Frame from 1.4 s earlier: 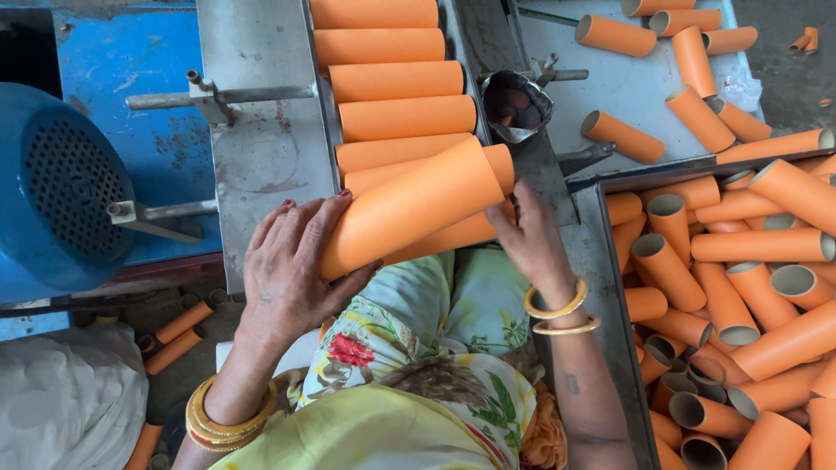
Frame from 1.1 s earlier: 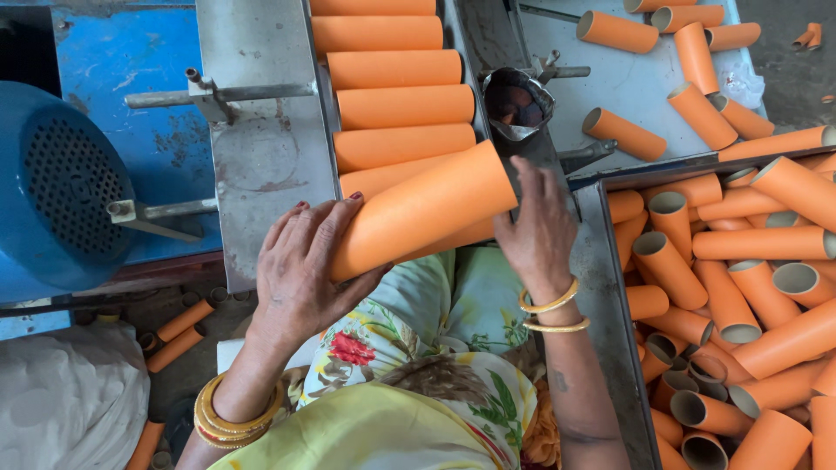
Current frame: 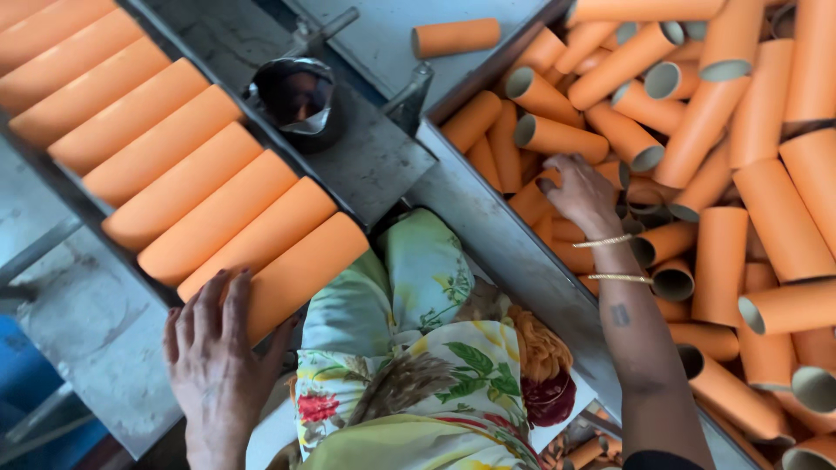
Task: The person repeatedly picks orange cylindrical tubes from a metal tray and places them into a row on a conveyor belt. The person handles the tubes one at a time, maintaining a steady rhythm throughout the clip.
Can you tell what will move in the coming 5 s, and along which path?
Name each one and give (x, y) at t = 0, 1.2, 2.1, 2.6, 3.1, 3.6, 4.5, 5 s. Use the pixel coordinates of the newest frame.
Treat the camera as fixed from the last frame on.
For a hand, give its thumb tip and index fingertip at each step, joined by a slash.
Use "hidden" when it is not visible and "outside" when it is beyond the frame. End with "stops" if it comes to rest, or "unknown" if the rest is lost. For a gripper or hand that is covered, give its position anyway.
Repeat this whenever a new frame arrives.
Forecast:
orange cardboard tube: (300, 277) (274, 242) (155, 166) stops
orange cardboard tube: (259, 242) (129, 124) stops
orange cardboard tube: hidden hidden (303, 267) (277, 258) (260, 253) (190, 206) stops
orange cardboard tube: hidden hidden hidden hidden (608, 90) (389, 181) (259, 236) (223, 218)
orange cardboard tube: hidden hidden hidden hidden (602, 139) (422, 244) (307, 256) (275, 235)
left hand: (291, 319)/(244, 271) (291, 319)/(246, 271) (319, 297)/(272, 239) (301, 279)/(260, 233) (300, 274)/(252, 230) (268, 306)/(218, 265) (301, 311)/(253, 257) (268, 293)/(225, 255)
right hand: (543, 185)/(553, 166) (628, 150)/(677, 120) (505, 135)/(509, 90) (534, 129)/(532, 111) (653, 135)/(654, 123) (478, 205)/(474, 189) (462, 125)/(458, 103) (484, 125)/(502, 91)

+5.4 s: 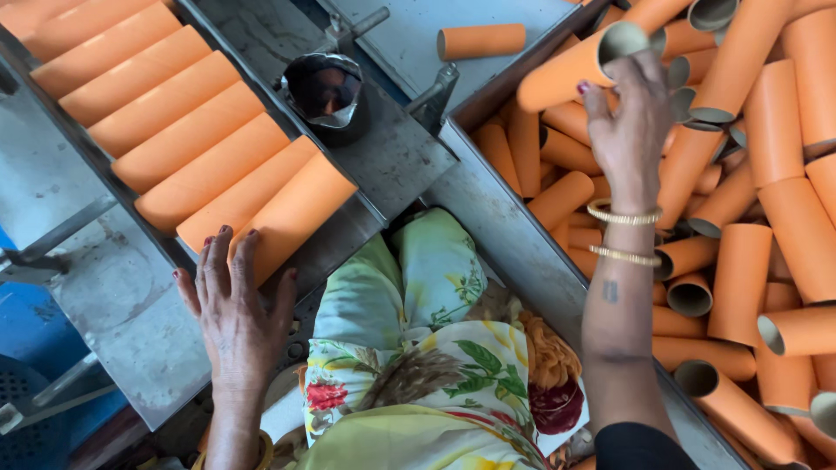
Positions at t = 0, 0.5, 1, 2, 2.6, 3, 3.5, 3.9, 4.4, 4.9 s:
orange cardboard tube: (246, 193) (192, 121) stops
orange cardboard tube: (291, 217) (289, 225) (246, 188) (180, 116) stops
orange cardboard tube: (581, 65) (414, 265) (288, 230) (238, 191) stops
orange cardboard tube: (559, 201) (559, 201) (553, 205) (398, 252) (310, 231) (308, 231) (308, 233) (261, 221) (223, 181) (223, 181)
orange cardboard tube: hidden (533, 146) (533, 146) (533, 146) (533, 146) (546, 136) (534, 139) (580, 108) (369, 213) (299, 224)
orange cardboard tube: hidden (505, 158) (505, 158) (505, 158) (505, 158) (511, 174) (511, 171) (549, 146) (390, 268) (332, 256)
left hand: (290, 274)/(248, 232) (381, 310)/(360, 243) (282, 270)/(244, 230) (371, 300)/(350, 232) (295, 278)/(262, 232) (293, 280)/(259, 234) (300, 279)/(266, 236) (289, 282)/(251, 242) (364, 318)/(316, 245) (333, 295)/(289, 232)
right hand: (591, 93)/(607, 86) (480, 281)/(478, 258) (565, 186)/(578, 166) (531, 209)/(532, 174) (519, 215)/(534, 174) (537, 192)/(540, 174) (541, 181)/(533, 163) (602, 160)/(584, 140) (442, 260)/(443, 233) (448, 170)/(438, 154)

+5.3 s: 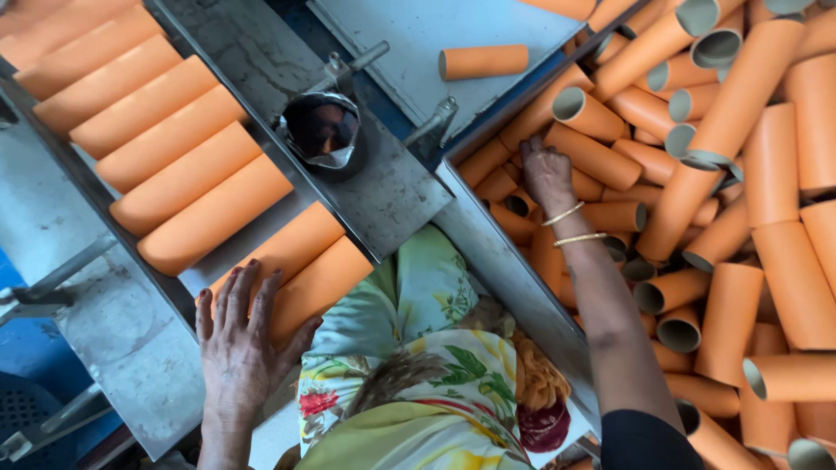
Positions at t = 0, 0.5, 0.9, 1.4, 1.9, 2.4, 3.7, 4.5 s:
orange cardboard tube: (278, 252) (240, 235) (223, 215) stops
orange cardboard tube: (317, 286) (289, 260) (285, 262) (252, 226) stops
orange cardboard tube: hidden hidden (647, 134) (407, 234) (409, 256) (457, 277) (346, 254) (306, 215)
orange cardboard tube: hidden hidden (616, 176) (435, 279) (391, 291) (282, 271) (213, 144) (213, 144)
left hand: (317, 322)/(272, 272) (310, 315)/(266, 268) (311, 314)/(268, 267) (363, 352)/(333, 298) (347, 336)/(331, 279) (354, 332)/(320, 277) (309, 284)/(285, 241) (261, 263)/(236, 236)
right hand: (519, 164)/(528, 149) (560, 156)/(570, 144) (698, 189)/(695, 171) (501, 269)/(500, 250) (509, 280)/(512, 268) (517, 311)/(521, 306) (607, 344)/(621, 344) (601, 349)/(611, 347)

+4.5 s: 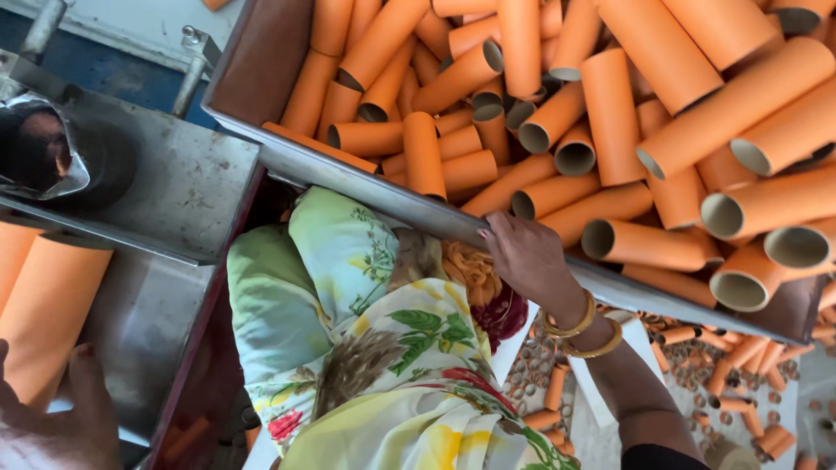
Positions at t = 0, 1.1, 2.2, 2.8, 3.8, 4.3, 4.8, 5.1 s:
orange cardboard tube: (50, 313) outside outside outside hidden hidden hidden hidden
orange cardboard tube: hidden hidden (220, 133) (16, 331) outside outside hidden hidden
orange cardboard tube: hidden hidden (236, 237) (65, 355) outside outside stops
orange cardboard tube: hidden hidden (518, 131) (518, 131) (553, 114) (335, 306) (17, 273) (19, 270)
orange cardboard tube: hidden (674, 3) (674, 3) (674, 3) (674, 3) (674, 3) (674, 3) (688, 13)
left hand: (85, 372)/(21, 370) (69, 378)/(30, 373) (69, 381)/outside (149, 346)/(26, 317) (158, 341)/(79, 318) (320, 322)/(286, 258) (44, 315)/(24, 302) (57, 309)/(8, 297)
right hand: (485, 235)/(493, 228) (469, 151)/(464, 109) (371, 107)/(376, 70) (140, 288)/(91, 255) (561, 112)/(549, 91) (451, 232)/(432, 194) (672, 109)/(714, 42) (667, 111)/(690, 50)

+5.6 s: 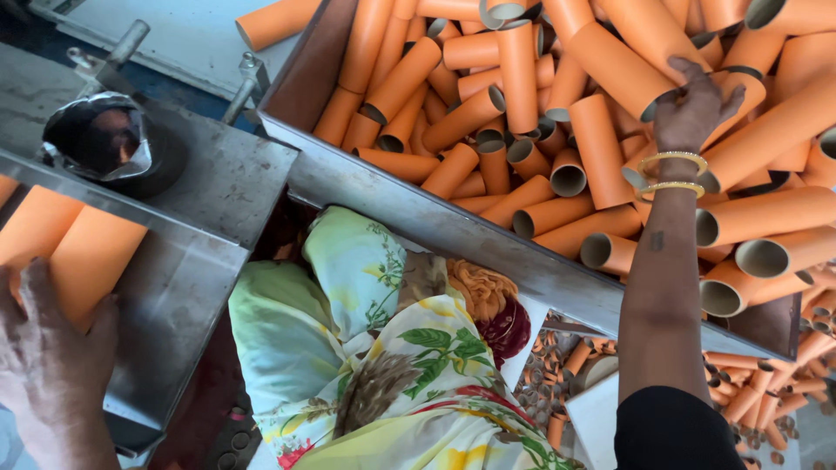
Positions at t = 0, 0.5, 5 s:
orange cardboard tube: (91, 261) outside hidden
orange cardboard tube: (620, 72) (502, 85) hidden
orange cardboard tube: (656, 33) (430, 71) hidden
left hand: (115, 302)/(40, 277) (72, 306)/outside unknown
right hand: (676, 98)/(673, 68) (596, 73)/(583, 54) (693, 154)/(752, 122)

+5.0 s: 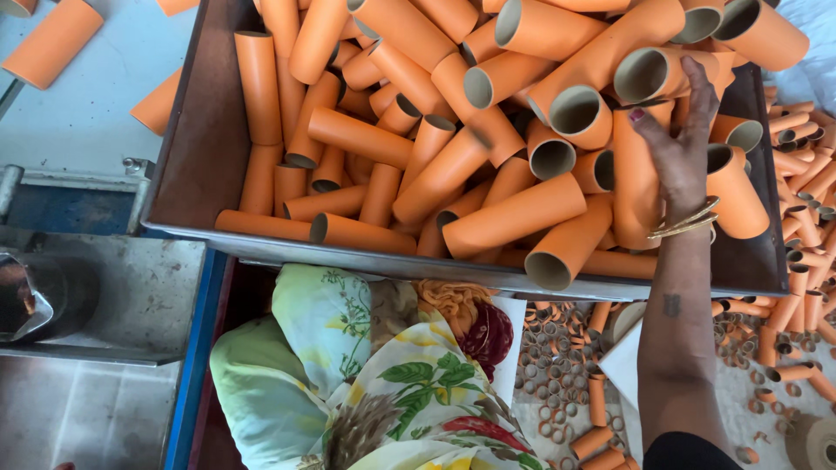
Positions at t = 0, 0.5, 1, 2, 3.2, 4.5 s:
orange cardboard tube: hidden hidden hidden hidden (196, 385) outside
right hand: (631, 114)/(687, 62) (657, 59)/(686, 22) (462, 87)/(461, 42) (570, 2)/(572, 15) (220, 421)/(160, 460) (396, 210)/(388, 150)

